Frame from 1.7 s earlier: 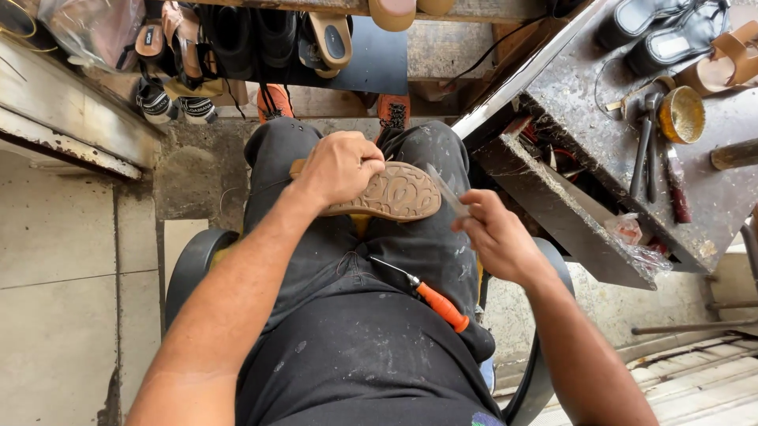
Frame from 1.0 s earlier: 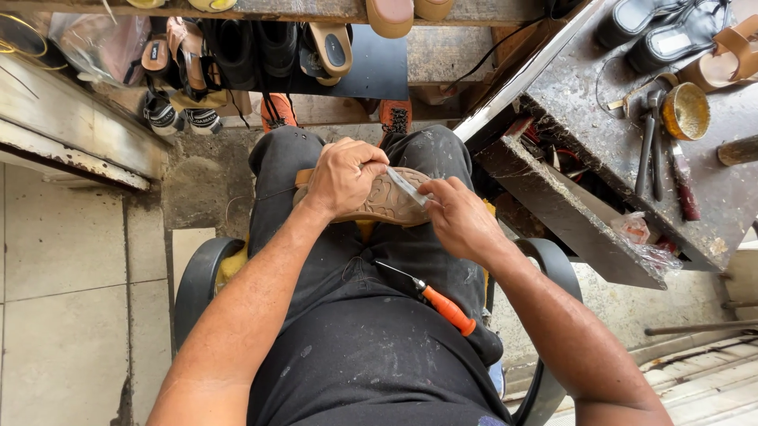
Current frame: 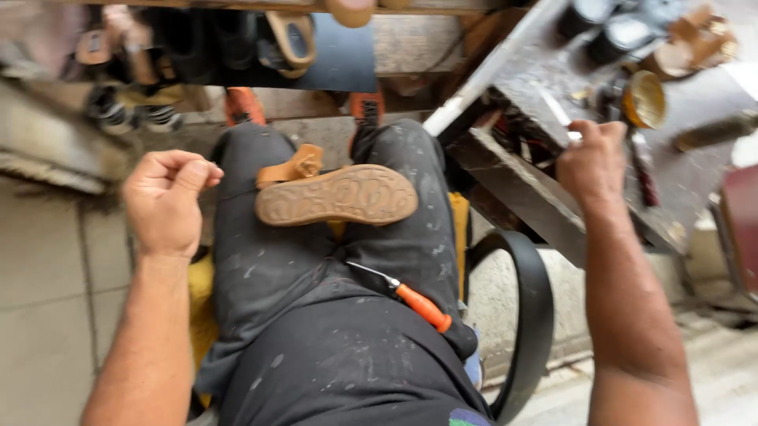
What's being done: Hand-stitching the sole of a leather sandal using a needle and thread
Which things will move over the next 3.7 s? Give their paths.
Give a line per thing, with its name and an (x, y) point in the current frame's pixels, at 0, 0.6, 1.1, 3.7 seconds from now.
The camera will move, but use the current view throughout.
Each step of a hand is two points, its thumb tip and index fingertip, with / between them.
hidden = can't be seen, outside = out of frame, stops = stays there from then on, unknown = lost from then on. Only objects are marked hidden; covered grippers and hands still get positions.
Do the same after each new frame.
left hand: (202, 160)/(197, 161) (363, 290)/(369, 281) (389, 265)/(404, 269) (283, 327)/(284, 315)
right hand: (576, 146)/(568, 130) (357, 315)/(330, 248) (408, 292)/(394, 232) (316, 370)/(325, 363)

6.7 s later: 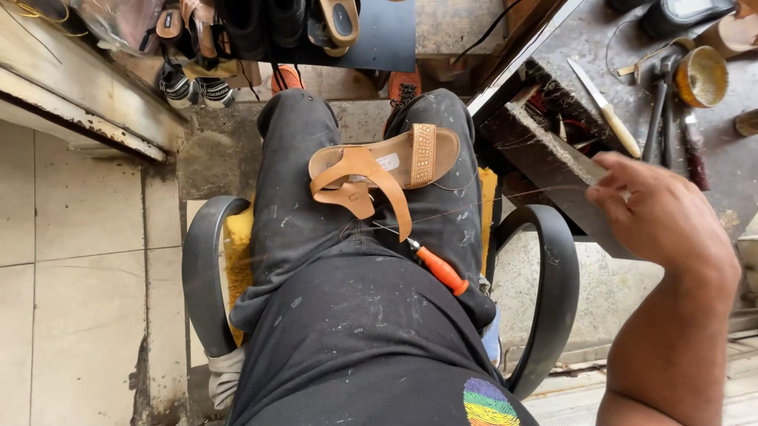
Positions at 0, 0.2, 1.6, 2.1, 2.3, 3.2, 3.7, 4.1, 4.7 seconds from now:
tan leather sandal: (384, 166) (384, 166) (399, 170) (398, 149) (390, 164) (387, 164) (387, 164) (394, 172) (405, 181)
orange-handled awl: (428, 257) (428, 257) (508, 227) (510, 222) (478, 224) (434, 233) (432, 228) (454, 230) (458, 245)
long brown thread: (444, 214) (241, 226) stops
right hand: (588, 195)/(603, 155) (546, 225)/(558, 169) (491, 245)/(488, 218) (496, 240)/(494, 215) (476, 245)/(475, 220) (433, 246)/(430, 220) (430, 244)/(427, 218) (458, 247)/(451, 221) (470, 262)/(464, 239)

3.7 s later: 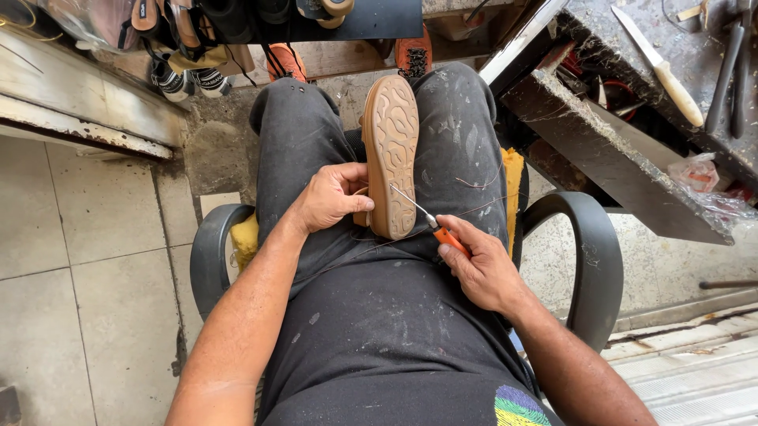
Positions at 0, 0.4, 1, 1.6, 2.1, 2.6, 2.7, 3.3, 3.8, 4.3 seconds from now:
tan leather sandal: (390, 157) (398, 170) (413, 179) (401, 184) (411, 205) (416, 204) (416, 203) (410, 177) (396, 166) (406, 164)
orange-handled awl: (443, 234) (472, 237) (484, 250) (485, 253) (489, 266) (492, 265) (491, 264) (480, 250) (457, 233) (447, 236)
left hand: (382, 206)/(389, 172) (386, 223)/(396, 196) (394, 238)/(405, 214) (376, 267)/(393, 234) (382, 285)/(407, 268) (391, 286)/(406, 276) (391, 289)/(408, 277) (400, 253)/(401, 219) (381, 209)/(379, 173) (381, 209)/(376, 175)
right hand: (442, 247)/(438, 217) (475, 250)/(465, 220) (489, 262)/(482, 236) (487, 266)/(480, 240) (492, 278)/(488, 254) (496, 278)/(493, 256) (494, 277)/(492, 256) (478, 260)/(477, 235) (453, 246)/(448, 223) (453, 250)/(444, 226)

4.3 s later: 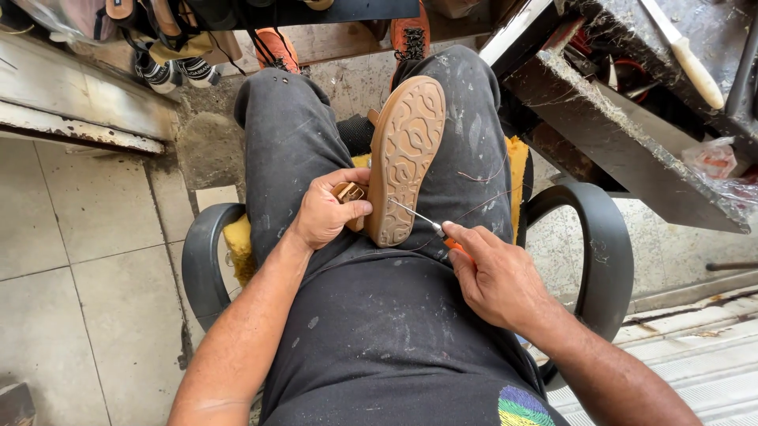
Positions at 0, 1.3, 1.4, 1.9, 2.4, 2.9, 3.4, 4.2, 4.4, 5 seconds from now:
tan leather sandal: (403, 161) (428, 169) (427, 169) (426, 169) (429, 175) (439, 176) (435, 183) (428, 178) stops
orange-handled awl: (448, 238) (512, 227) (513, 225) (494, 219) (491, 224) (490, 214) (499, 215) (482, 228) (464, 210) (464, 210)
long brown thread: (397, 251) (397, 251) (397, 251) (397, 251) (397, 251) (397, 251) (397, 251) (280, 304) (247, 360) outside
left hand: (378, 208)/(372, 173) (389, 230)/(390, 188) (389, 231)/(391, 188) (388, 230)/(390, 186) (382, 246)/(366, 189) (384, 223)/(378, 204) (381, 285)/(394, 269) (278, 300)/(267, 303) (263, 327)/(266, 331) (146, 409)/(153, 402)
right hand: (454, 253)/(444, 228) (467, 242)/(455, 220) (466, 240)/(453, 218) (445, 236)/(434, 218) (412, 236)/(417, 212) (416, 221)/(438, 218) (429, 224)/(445, 219) (417, 284)/(412, 247) (370, 342)/(360, 305) (413, 374)/(409, 353)

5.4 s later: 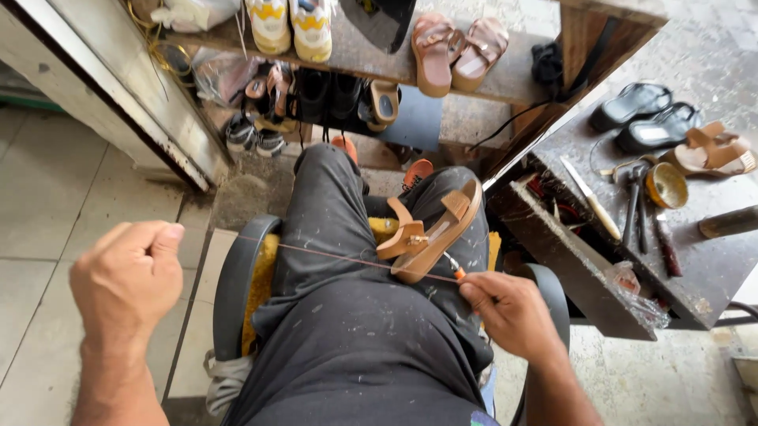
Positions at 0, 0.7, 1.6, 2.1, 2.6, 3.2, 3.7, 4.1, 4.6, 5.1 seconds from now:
long brown thread: (326, 253) (327, 260) (353, 246) (310, 254) (315, 256) (384, 265) (401, 283) (399, 270) (352, 256) (303, 241)
left hand: (174, 225)/(174, 234) (203, 230)/(201, 245) (224, 260)/(188, 198) (390, 296)/(397, 281) (381, 305)/(385, 291) (361, 268)/(364, 272) (370, 255)/(378, 268) (384, 255)/(378, 237) (430, 273)/(428, 242) (389, 246)/(395, 235)
right hand: (461, 289)/(460, 288) (457, 294)/(456, 295) (454, 286)/(454, 288) (418, 273)/(417, 284) (410, 275)/(409, 285) (415, 274)/(413, 283) (387, 296)/(391, 302) (414, 298)/(417, 295) (446, 273)/(459, 269) (429, 257)/(434, 261)

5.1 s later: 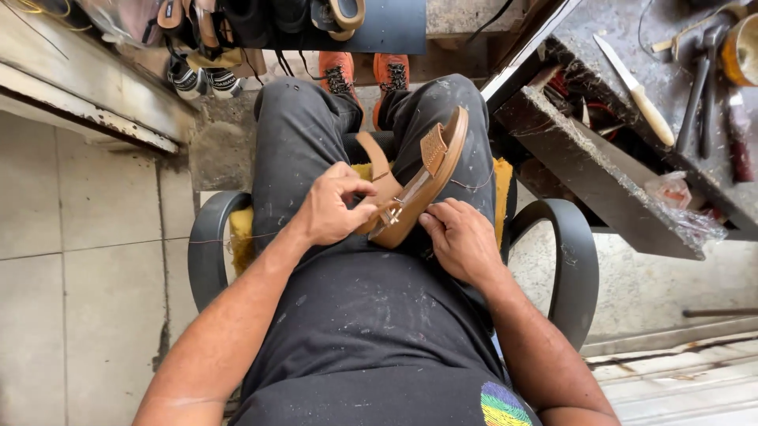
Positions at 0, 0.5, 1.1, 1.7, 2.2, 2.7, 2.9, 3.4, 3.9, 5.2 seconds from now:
tan leather sandal: (418, 183) (409, 180) (395, 168) (388, 171) (380, 171) (375, 168) (376, 164) (380, 167) stops
orange-handled awl: hidden hidden (468, 229) (448, 225) (432, 221) (416, 205) (419, 206) (672, 128) (464, 247) (418, 216)
long brown thread: (255, 238) (252, 237) (240, 240) (261, 217) (279, 196) stops
left hand: (371, 209)/(376, 194) (380, 224)/(383, 193) (398, 232)/(373, 194) (389, 224)/(377, 182) (383, 250)/(359, 211) (286, 189)/(250, 135) (383, 207)/(365, 133) (384, 206)/(369, 145) (389, 200)/(383, 154) (384, 202)/(385, 172)
right hand: (421, 217)/(428, 218) (408, 217)/(418, 211) (385, 206)/(419, 210) unknown

